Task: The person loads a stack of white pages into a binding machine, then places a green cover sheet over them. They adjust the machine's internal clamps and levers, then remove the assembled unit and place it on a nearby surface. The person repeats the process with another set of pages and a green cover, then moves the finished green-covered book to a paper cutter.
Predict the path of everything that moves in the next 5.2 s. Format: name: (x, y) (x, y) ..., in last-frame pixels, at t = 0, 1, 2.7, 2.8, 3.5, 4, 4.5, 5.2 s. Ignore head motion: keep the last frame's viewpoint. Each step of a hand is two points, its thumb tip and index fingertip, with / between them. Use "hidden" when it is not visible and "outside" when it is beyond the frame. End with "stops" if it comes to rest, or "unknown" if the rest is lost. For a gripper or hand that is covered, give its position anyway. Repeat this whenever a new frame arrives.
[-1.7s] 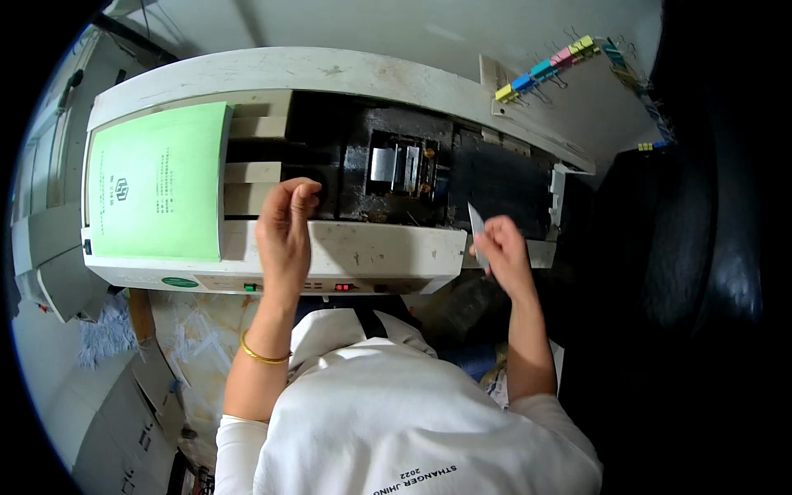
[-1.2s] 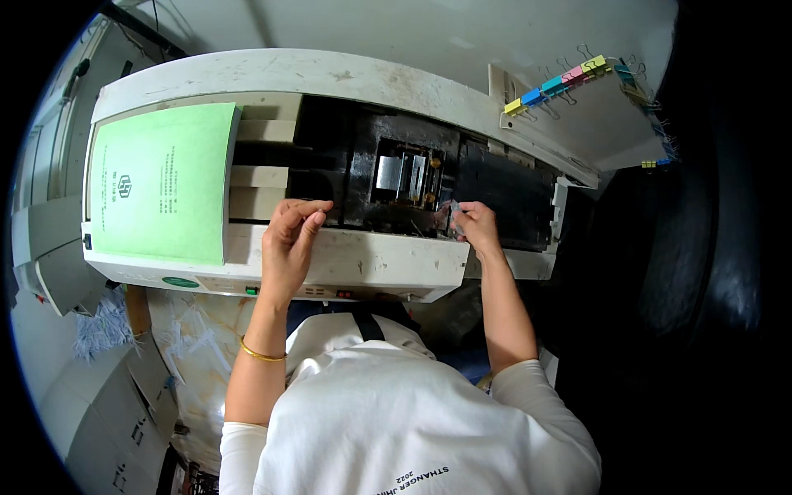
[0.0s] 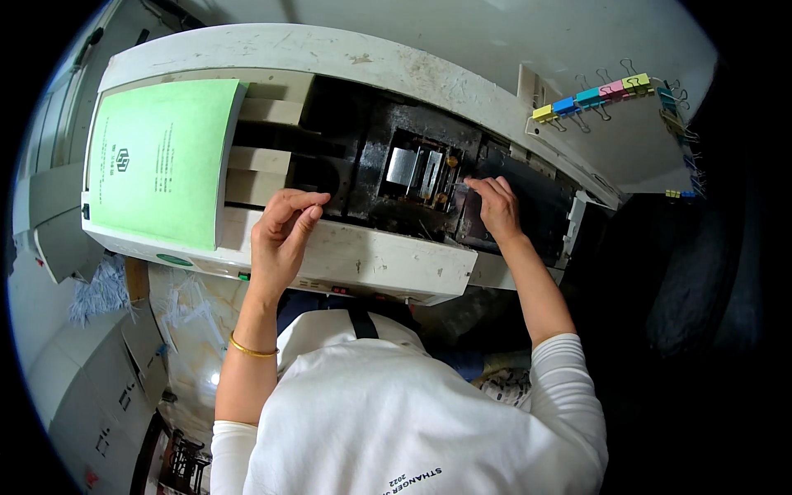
left hand: (319, 210)/(323, 199) (325, 215)/(330, 202) (240, 249)/(240, 232) (212, 256)/(214, 239) (168, 242)/(173, 228) (170, 227)/(185, 212) unknown
right hand: (484, 191)/(469, 183) (478, 175)/(473, 169) (422, 145)/(422, 145) (422, 145)/(419, 147) (252, 136)/(261, 149) (227, 148)/(236, 115) unknown

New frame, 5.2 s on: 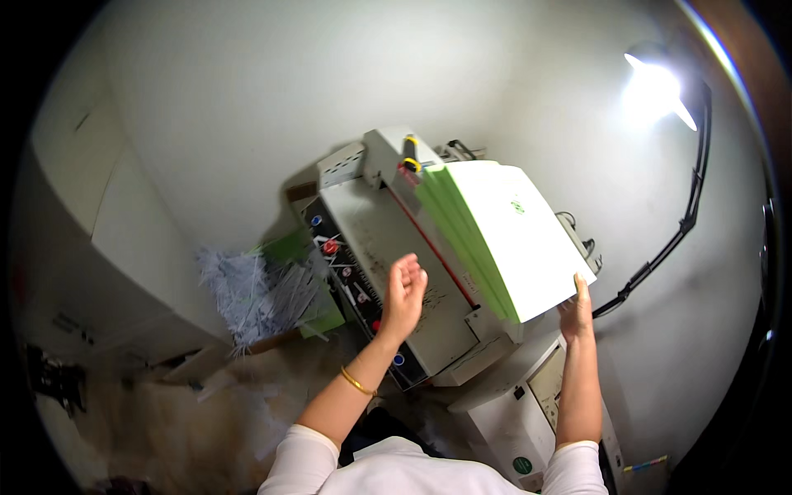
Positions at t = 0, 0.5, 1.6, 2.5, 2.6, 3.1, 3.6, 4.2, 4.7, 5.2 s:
green-covered book: (517, 235) (490, 227) (609, 365) (580, 412) stops
stack of green-covered books: (468, 241) (459, 246) hidden (558, 399) stops
left hand: (422, 273)/(413, 257) (398, 161)/(419, 169) (567, 260)/(580, 279) (516, 427)/(518, 424) (474, 396)/(475, 395) (296, 241)/(298, 231) (324, 255)/(323, 245) (319, 257)/(316, 257) (313, 210)/(318, 211) (312, 208)/(319, 211)
right hand: (578, 273)/(568, 271) (566, 252)/(544, 252) (636, 421)/(627, 405) outside/(557, 489) (573, 494)/(576, 492) (340, 285)/(341, 268) (330, 273)/(332, 258) (332, 260)/(337, 255) (337, 323)/(343, 318) (355, 390)/(360, 389)

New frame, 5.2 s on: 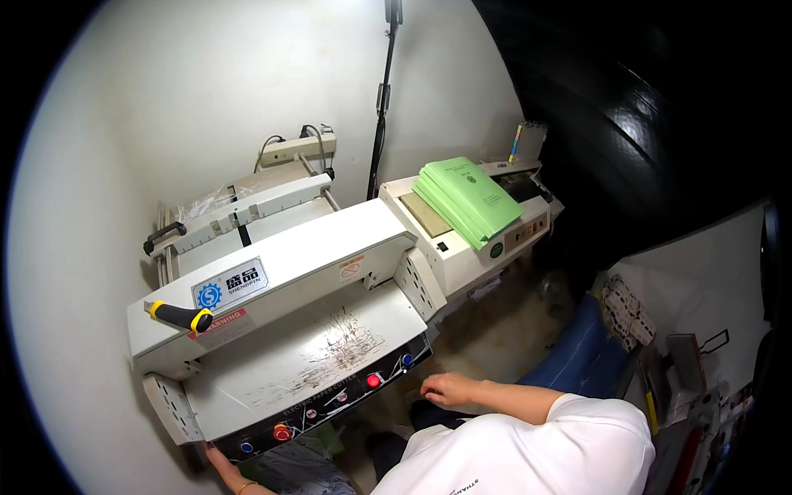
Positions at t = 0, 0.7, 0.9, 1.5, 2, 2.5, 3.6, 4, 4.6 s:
green-covered book: (471, 196) (471, 196) (471, 196) (471, 196) (471, 196) (471, 196) (494, 226) (493, 242) (405, 359)
yellow and black utility knife: (178, 317) (160, 314) (170, 296) (523, 256) (511, 211) hidden hidden hidden hidden
left hand: (204, 438)/(205, 429) (184, 306)/(157, 299) (177, 310)/(164, 293) (469, 299)/(469, 294) (447, 292)/(445, 290) (460, 279)/(453, 273) (485, 254)/(471, 255) (494, 288)/(467, 282) (386, 486)/(351, 471)
right hand: (428, 396)/(424, 391) (412, 384)/(408, 381) (426, 381)/(421, 376) (516, 259)/(501, 254) (514, 226)/(517, 211) (511, 209)/(507, 207) (516, 234)/(503, 237) (508, 258)/(494, 252) (454, 353)/(434, 342)

